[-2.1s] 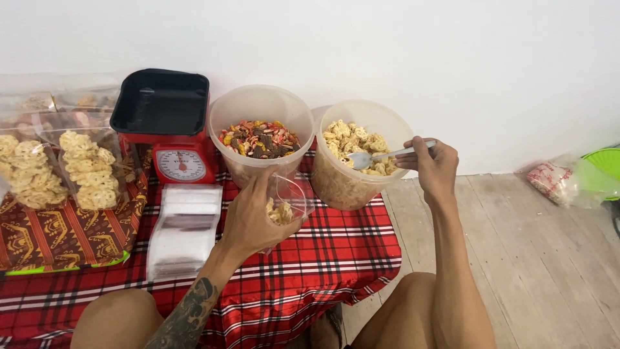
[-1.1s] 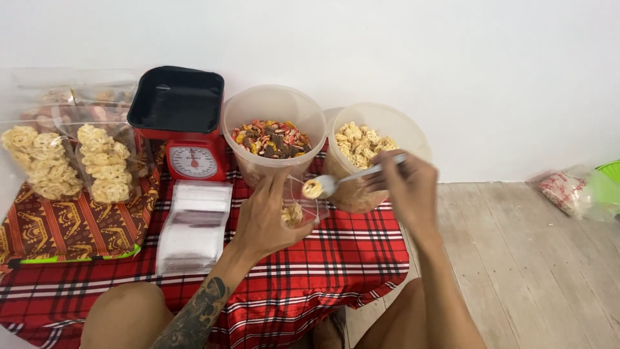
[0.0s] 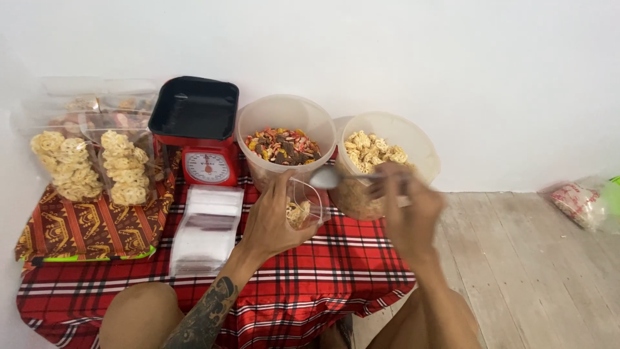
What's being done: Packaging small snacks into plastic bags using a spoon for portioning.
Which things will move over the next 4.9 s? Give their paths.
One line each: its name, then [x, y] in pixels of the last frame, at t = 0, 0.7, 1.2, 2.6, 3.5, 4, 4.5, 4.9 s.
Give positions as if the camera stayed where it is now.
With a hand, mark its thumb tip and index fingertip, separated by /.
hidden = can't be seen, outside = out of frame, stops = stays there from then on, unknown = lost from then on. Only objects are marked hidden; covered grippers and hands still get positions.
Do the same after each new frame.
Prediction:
metal spoon: [356, 177] [400, 155] [398, 155] [325, 191] [322, 197] [400, 154] [376, 172] [376, 172]
left hand: [318, 226]/[299, 170] [316, 226]/[299, 168] [316, 225]/[299, 167] [322, 225]/[299, 172] [318, 227]/[298, 171] [320, 224]/[296, 170] [322, 222]/[290, 170] [316, 223]/[279, 160]
right hand: [382, 169]/[376, 174] [426, 142]/[414, 147] [428, 142]/[415, 149] [333, 176]/[330, 177] [333, 190]/[329, 186] [415, 152]/[410, 151] [350, 198]/[358, 188] [331, 192]/[328, 189]

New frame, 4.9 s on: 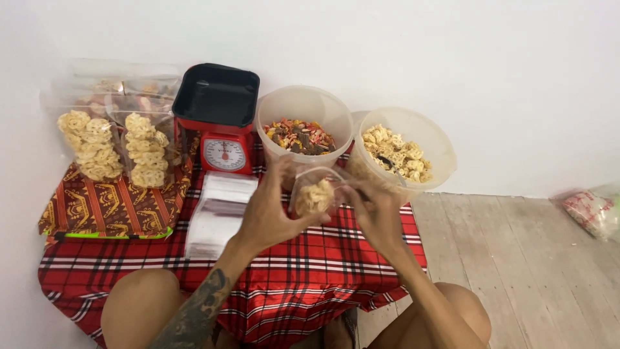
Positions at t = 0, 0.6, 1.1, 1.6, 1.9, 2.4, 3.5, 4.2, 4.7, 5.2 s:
clear plastic zip pouch with pale snacks: [314, 196] [312, 202] [307, 208] [307, 211] [306, 211] [304, 211] [304, 194] [308, 203] stops
left hand: [328, 218]/[294, 154] [302, 199]/[290, 167] [312, 205]/[311, 194] [318, 205]/[315, 195] [315, 205]/[309, 203] [317, 204]/[314, 199] [345, 214]/[286, 150] [342, 229]/[298, 150] [339, 225]/[303, 151] [335, 223]/[308, 153]
right hand: [344, 188]/[341, 185] [339, 193]/[335, 190] [322, 206]/[319, 193] [317, 205]/[320, 204] [317, 203]/[320, 202] [316, 206]/[318, 202] [312, 206]/[313, 203] [307, 240]/[295, 208] [307, 236]/[303, 208] [326, 241]/[315, 210]

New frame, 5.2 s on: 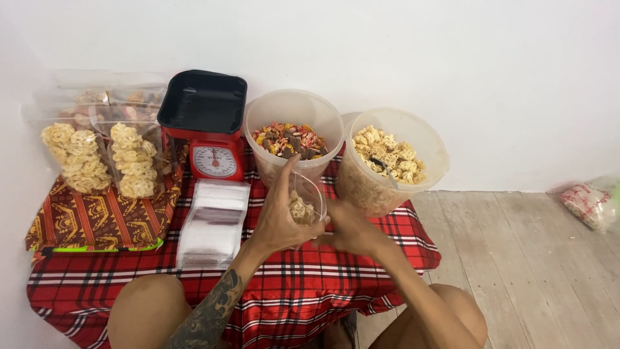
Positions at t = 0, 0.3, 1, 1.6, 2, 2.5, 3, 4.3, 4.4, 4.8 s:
metal spoon: [386, 171] [386, 171] [413, 158] [413, 160] [420, 160] [424, 156] [372, 176] [413, 156] [404, 158] [410, 153]
clear plastic zip pouch with pale snacks: [303, 206] [302, 206] [305, 209] [307, 210] [307, 211] [309, 213] [311, 216] [311, 208] stops
left hand: [329, 227]/[300, 156] [329, 224]/[303, 152] [329, 226]/[306, 154] [329, 228]/[307, 158] [329, 230]/[309, 157] [329, 232]/[310, 160] stops
right hand: [322, 244]/[309, 213] [372, 198]/[376, 161] [433, 146]/[427, 148] [443, 151]/[431, 154] [451, 151]/[439, 154] [457, 150]/[446, 152] [401, 157]/[391, 160] [430, 146]/[423, 149] [421, 149]/[412, 153] [437, 144]/[425, 146]

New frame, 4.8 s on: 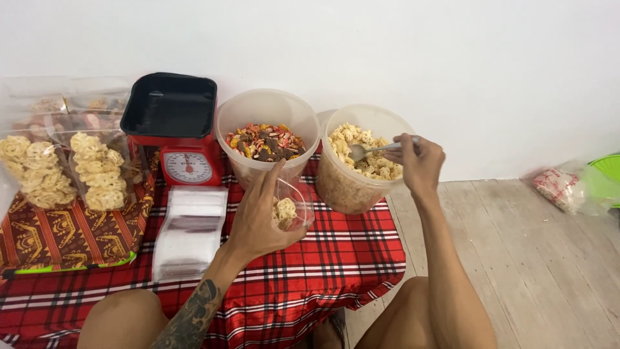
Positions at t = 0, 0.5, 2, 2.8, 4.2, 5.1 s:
metal spoon: [383, 147] [389, 143] [313, 202] [387, 152] [318, 192] [311, 198]
right hand: [407, 136]/[397, 140] [418, 132]/[407, 136] [323, 190]/[317, 188] [410, 137]/[399, 145] [330, 174]/[324, 176] [325, 192]/[317, 189]

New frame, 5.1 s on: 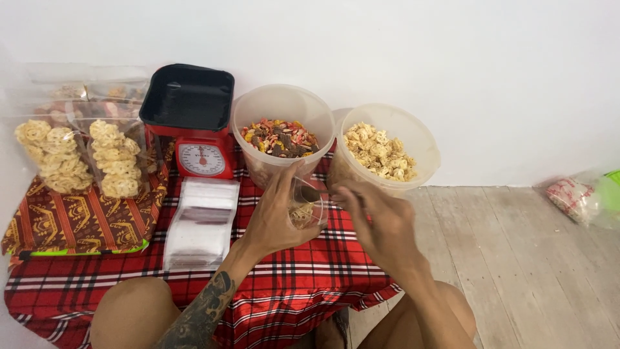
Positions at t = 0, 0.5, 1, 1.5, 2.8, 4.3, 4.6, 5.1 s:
metal spoon: [330, 197] [320, 204] [321, 201] [356, 180] [415, 153] [400, 155] [400, 156] [406, 162]
right hand: [344, 191]/[337, 187] [336, 203]/[326, 203] [338, 199]/[325, 199] [392, 175]/[379, 174] [449, 145]/[437, 148] [428, 145]/[416, 148] [431, 145]/[419, 149] [442, 146]/[429, 151]

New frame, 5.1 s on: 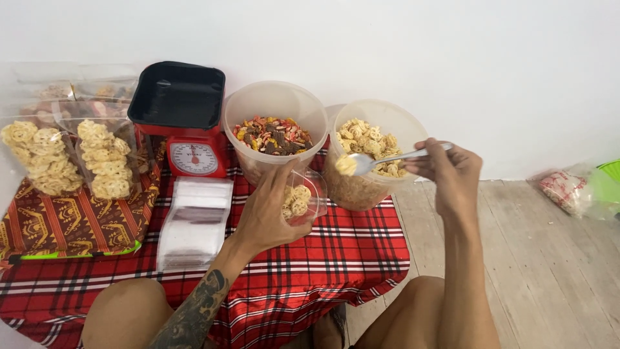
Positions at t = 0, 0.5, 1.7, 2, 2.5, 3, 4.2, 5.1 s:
metal spoon: [397, 157] [349, 174] [375, 171] stops
clear plastic zip pouch with pale snacks: [299, 200] [300, 201] [293, 196] [298, 196] [292, 198] [290, 206] [289, 212] [290, 213]
left hand: [309, 226]/[300, 159] [308, 225]/[300, 160] [311, 221]/[280, 160] [302, 220]/[271, 154] [297, 225]/[279, 162] [296, 217]/[285, 170] [290, 200]/[292, 196] [294, 203]/[294, 195]
right hand: [432, 140]/[420, 146] [372, 160]/[363, 160] [317, 195]/[314, 192] [327, 186]/[322, 185] [325, 188]/[317, 190] [312, 199]/[309, 187] [300, 205]/[299, 200] [303, 204]/[303, 200]

